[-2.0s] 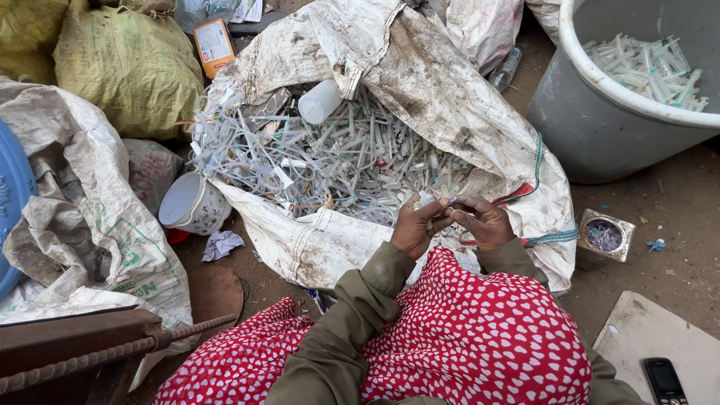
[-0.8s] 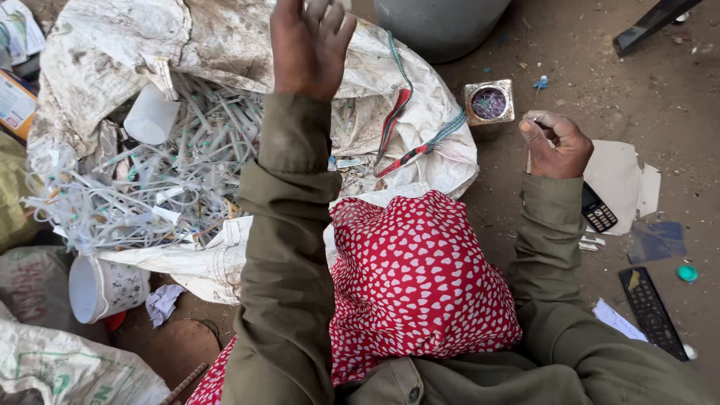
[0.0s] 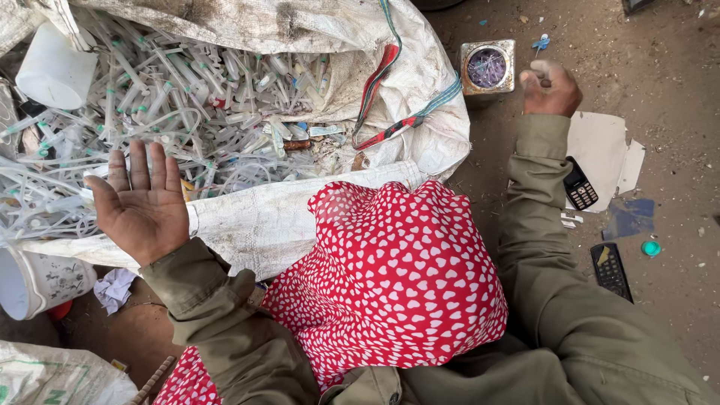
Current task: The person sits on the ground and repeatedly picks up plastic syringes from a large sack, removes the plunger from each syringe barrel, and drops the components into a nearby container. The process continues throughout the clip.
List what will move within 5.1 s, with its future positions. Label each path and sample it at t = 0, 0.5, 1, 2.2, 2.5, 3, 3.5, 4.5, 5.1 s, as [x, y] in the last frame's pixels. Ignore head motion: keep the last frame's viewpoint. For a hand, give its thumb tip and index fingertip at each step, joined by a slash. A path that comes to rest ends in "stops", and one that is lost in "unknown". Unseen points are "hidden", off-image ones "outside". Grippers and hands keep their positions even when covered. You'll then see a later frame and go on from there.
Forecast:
small square metal tin: [487, 69] [487, 71] [505, 80] [520, 72] [514, 86] [506, 80] [512, 88] [515, 74] [509, 71]
left hand: [86, 182]/[117, 150] [90, 185]/[118, 153] [82, 196]/[108, 157] [64, 217]/[93, 174] [70, 216]/[98, 171] [51, 220]/[76, 173] [56, 218]/[83, 173] [54, 223]/[78, 177] [53, 227]/[79, 180]
right hand: [519, 77]/[536, 63] [494, 105]/[514, 34] [497, 106]/[536, 49] [501, 101]/[556, 52] [492, 108]/[546, 61] [542, 77]/[625, 21] [493, 107]/[555, 60] [537, 72]/[535, 68] [509, 83]/[511, 75]

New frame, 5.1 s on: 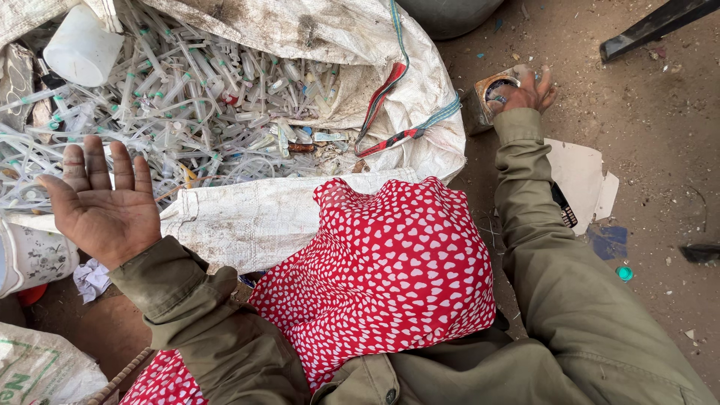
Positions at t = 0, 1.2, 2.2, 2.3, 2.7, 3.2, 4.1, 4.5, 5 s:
clear syringe with green stopper: hidden hidden hidden hidden hidden [281, 160] [331, 171] [303, 167] [297, 166]
left hand: [43, 185]/[73, 146] [39, 193]/[71, 152] [119, 170]/[124, 152] [143, 167]/[143, 149] [186, 152]/[187, 144] [195, 149]/[197, 142] [249, 146]/[261, 134] [251, 147]/[266, 144] [259, 142]/[266, 137]
right hand: [494, 106]/[496, 99] [492, 97]/[495, 94] [376, 102]/[376, 97] [324, 114]/[325, 110] [277, 131]/[284, 124] [276, 170]/[282, 158] [320, 180]/[326, 178] [324, 181]/[316, 178] [309, 179]/[313, 168]

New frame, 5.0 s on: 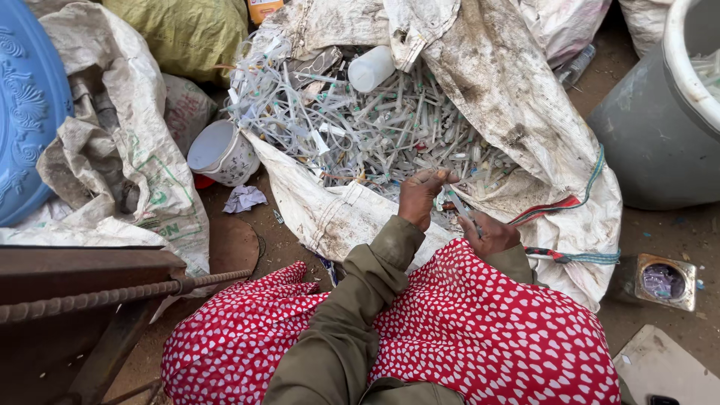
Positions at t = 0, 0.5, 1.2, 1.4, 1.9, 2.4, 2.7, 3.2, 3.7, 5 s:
clear syringe with green stopper: [459, 207] [454, 202] [645, 92] hidden hidden hidden hidden hidden hidden hidden
capped syringe needle: hidden [445, 172] [427, 161] [437, 167] [471, 185] [691, 281] hidden hidden hidden hidden
left hand: [444, 172]/[450, 173] [439, 167]/[453, 170] [422, 159]/[438, 160] [431, 162]/[448, 163] [452, 174]/[462, 181] [367, 134]/[376, 128] [398, 143]/[405, 144] [402, 149]/[410, 153] [428, 168]/[432, 172] [435, 172]/[443, 162]
right hand: [464, 221]/[470, 217] [464, 225]/[455, 226] [629, 139]/[654, 126] [641, 128]/[650, 120] [470, 198]/[472, 203] [690, 278]/[699, 280] [554, 203]/[556, 201] [480, 181]/[502, 161] [482, 186]/[497, 167] [494, 180]/[492, 171]

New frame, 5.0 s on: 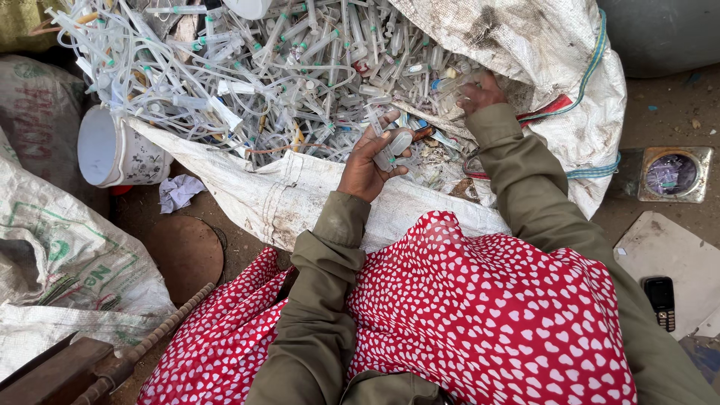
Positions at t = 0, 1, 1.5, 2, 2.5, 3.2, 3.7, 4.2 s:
handful of clear plastic pieces: [390, 144] [443, 75] hidden hidden hidden hidden hidden hidden
clear syringe with green stopper: hidden [440, 153] [509, 117] [423, 150] [431, 135] [463, 103] hidden hidden
left hand: [385, 133]/[393, 112] [462, 51]/[468, 32] [421, 94]/[414, 67] [426, 149]/[433, 135] [425, 146]/[431, 134] [402, 134]/[401, 111] [418, 142]/[416, 139] [374, 124]/[373, 117]
right hand: [459, 103]/[455, 92] [460, 162]/[463, 153] [500, 146]/[487, 145] [434, 180]/[424, 182] [432, 159]/[427, 152] [491, 88]/[467, 68] [454, 158]/[452, 119] outside

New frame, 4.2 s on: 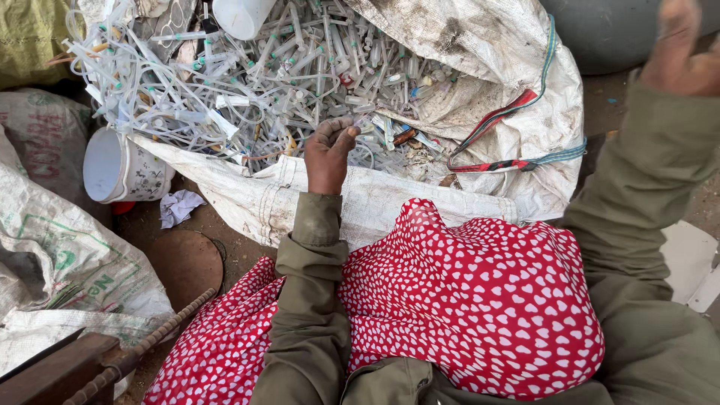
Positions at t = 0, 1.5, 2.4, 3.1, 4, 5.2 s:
bunch of clear syringes: hidden hidden [391, 115] [374, 144] [341, 127] [375, 146]
left hand: [351, 126]/[351, 121] [323, 120]/[328, 114] [377, 126]/[404, 134] [374, 132]/[389, 120] [332, 120]/[337, 111] [382, 147]/[401, 121]
right hand: [654, 10]/outside [446, 83]/[449, 85] [395, 152]/[393, 143] [386, 160]/[388, 146] [528, 162]/[531, 160] [393, 151]/[401, 127]

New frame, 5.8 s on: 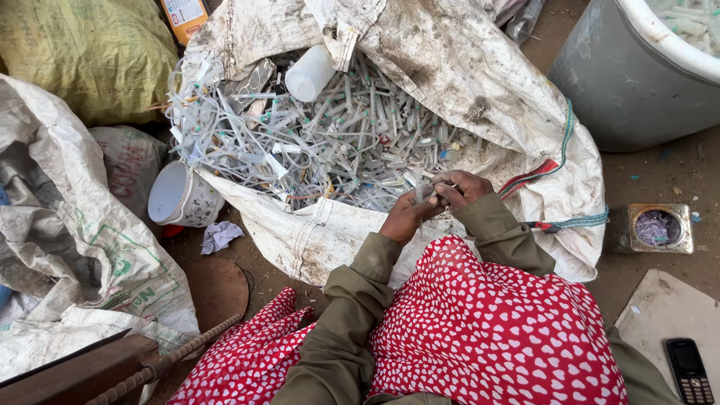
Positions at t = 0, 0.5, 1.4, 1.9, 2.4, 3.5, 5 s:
bunch of clear syringes: [422, 191] [419, 187] [357, 168] [431, 194] [400, 197] [433, 197] [377, 172]
left hand: [432, 197]/[440, 188] [430, 191]/[436, 203] [378, 172]/[382, 177] [448, 204]/[454, 208] [397, 174]/[420, 174] [435, 201]/[431, 193] [398, 176]/[407, 177]
right hand: [438, 185]/[437, 175] [447, 195]/[447, 189] [703, 223]/[712, 216] [472, 221]/[474, 198] [546, 130]/[552, 115] [446, 209]/[451, 200] [669, 235]/[682, 230]

